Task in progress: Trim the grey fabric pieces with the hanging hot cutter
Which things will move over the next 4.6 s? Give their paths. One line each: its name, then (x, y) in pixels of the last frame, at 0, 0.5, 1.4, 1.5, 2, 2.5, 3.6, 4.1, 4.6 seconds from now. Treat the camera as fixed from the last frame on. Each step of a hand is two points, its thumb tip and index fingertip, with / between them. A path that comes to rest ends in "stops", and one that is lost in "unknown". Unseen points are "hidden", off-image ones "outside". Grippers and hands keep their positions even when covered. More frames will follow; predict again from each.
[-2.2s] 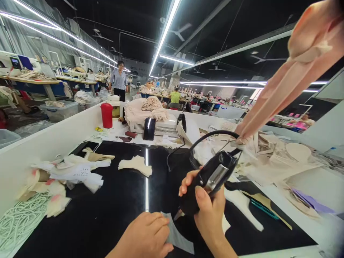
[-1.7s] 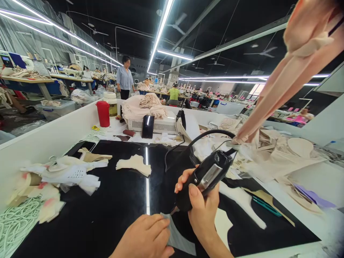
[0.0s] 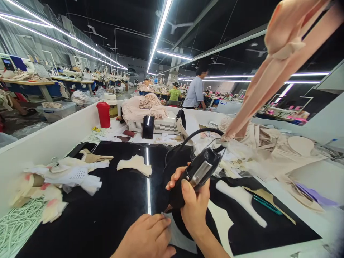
black electric hot cutter: (197, 174) (247, 202) (244, 207) (244, 206) (246, 203) (254, 212) (219, 197) (179, 184) (176, 184)
sheer grey fabric piece: (177, 235) (177, 234) (176, 228) (174, 227) (172, 225) (171, 225) (166, 222) (155, 225) (154, 227)
left hand: (179, 246)/(170, 230) (178, 252)/(175, 235) outside/(189, 245) outside/(191, 248) outside/(190, 250) outside/(190, 248) (137, 240)/(148, 221) (134, 226)/(144, 219) (131, 224)/(143, 220)
right hand: (183, 177)/(189, 167) (230, 206)/(228, 192) (222, 209)/(229, 196) (224, 208)/(229, 196) (227, 205)/(232, 194) (234, 213)/(236, 200) (198, 200)/(205, 185) (159, 190)/(170, 176) (157, 187)/(167, 179)

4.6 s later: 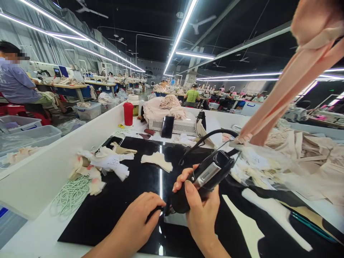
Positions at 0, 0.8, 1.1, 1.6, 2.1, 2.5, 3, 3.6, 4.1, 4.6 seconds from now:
black electric hot cutter: (206, 178) (243, 179) (237, 180) (234, 183) (236, 188) (237, 193) (248, 190) (249, 183) (238, 185) (240, 186)
sheer grey fabric piece: (176, 218) (190, 224) (190, 224) (191, 224) (189, 226) (185, 227) (188, 221) (177, 216) (178, 219) (179, 220)
left hand: (155, 210)/(166, 209) (155, 222)/(172, 232) (174, 224)/(186, 206) (183, 247)/(190, 211) (184, 255)/(192, 211) outside/(193, 211) (176, 246)/(181, 225) (166, 196)/(173, 197) (180, 246)/(187, 219) (179, 250)/(187, 217)
right hand: (186, 178)/(195, 172) (219, 177)/(228, 171) (215, 178)/(224, 172) (210, 180)/(218, 172) (211, 188)/(219, 176) (210, 196)/(215, 182) (221, 189)/(227, 177) (224, 180)/(233, 173) (213, 183)/(222, 175) (214, 184)/(222, 177)

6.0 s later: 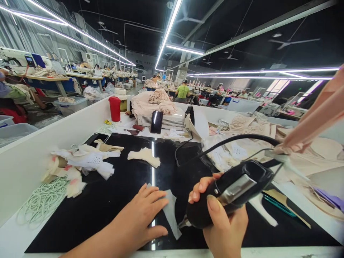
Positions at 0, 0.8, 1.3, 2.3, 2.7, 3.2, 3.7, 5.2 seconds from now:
black electric hot cutter: (232, 192) (226, 185) (230, 183) (236, 205) (244, 198) (240, 181) (247, 177) (244, 163)
sheer grey fabric piece: (170, 209) (174, 210) (175, 213) (175, 214) (176, 214) (176, 215) (177, 215) (172, 219)
left hand: (162, 236)/(171, 204) (163, 228)/(173, 229) (162, 226)/(174, 227) (163, 246)/(175, 225) (163, 249)/(173, 233) (172, 253)/(183, 224) (172, 253)/(183, 225) (161, 214)/(166, 209)
right hand: (208, 191)/(214, 179) (203, 185)/(212, 176) (206, 180)/(215, 173) (211, 204)/(215, 187) (216, 195)/(221, 181) (216, 178)/(225, 171) (222, 174)/(231, 169) (185, 200)/(179, 192)

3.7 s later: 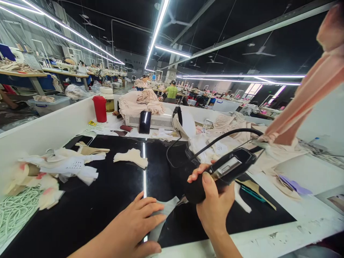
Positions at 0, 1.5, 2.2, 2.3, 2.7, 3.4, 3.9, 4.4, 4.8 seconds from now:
black electric hot cutter: (223, 172) (222, 159) stops
sheer grey fabric piece: (163, 214) (158, 219) (152, 213) (150, 213) (140, 188) (133, 157) stops
left hand: (158, 253)/(169, 224) (149, 215)/(154, 210) (155, 213)/(154, 206) (152, 204)/(152, 206) (141, 183)/(138, 189) (134, 154)/(133, 149) (132, 157)/(129, 154) (145, 164)/(145, 166) (189, 219)/(192, 227)
right hand: (203, 171)/(211, 166) (170, 199)/(165, 192) (160, 200)/(163, 208) (159, 199)/(162, 206) (154, 188)/(155, 194) (141, 157)/(138, 161) (141, 181)/(137, 181) (218, 221)/(214, 218) (216, 220)/(208, 222)

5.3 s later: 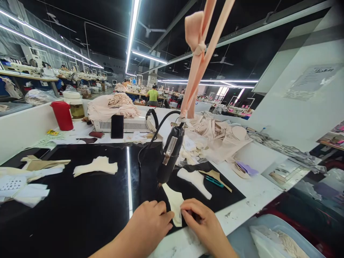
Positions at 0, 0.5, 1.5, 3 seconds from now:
sheer grey fabric piece: (175, 201) (189, 165) (136, 239) (109, 243)
left hand: (168, 223)/(170, 217) (169, 223)/(172, 216) (137, 219)/(139, 215) (103, 221)/(102, 224)
right hand: (182, 211)/(181, 216) (194, 165)/(196, 170) (151, 222)/(149, 212) (131, 236)/(132, 228)

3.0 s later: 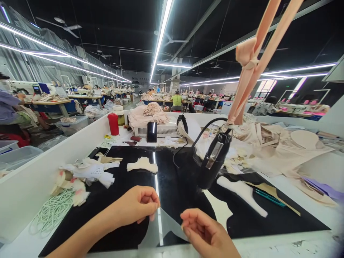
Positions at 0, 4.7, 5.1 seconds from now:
sheer grey fabric piece: (162, 228) (163, 210) (163, 210)
sheer white fabric piece: (242, 191) (224, 188) (224, 188)
right hand: (182, 227)/(179, 221) (222, 191)/(223, 185) (222, 190)/(224, 185)

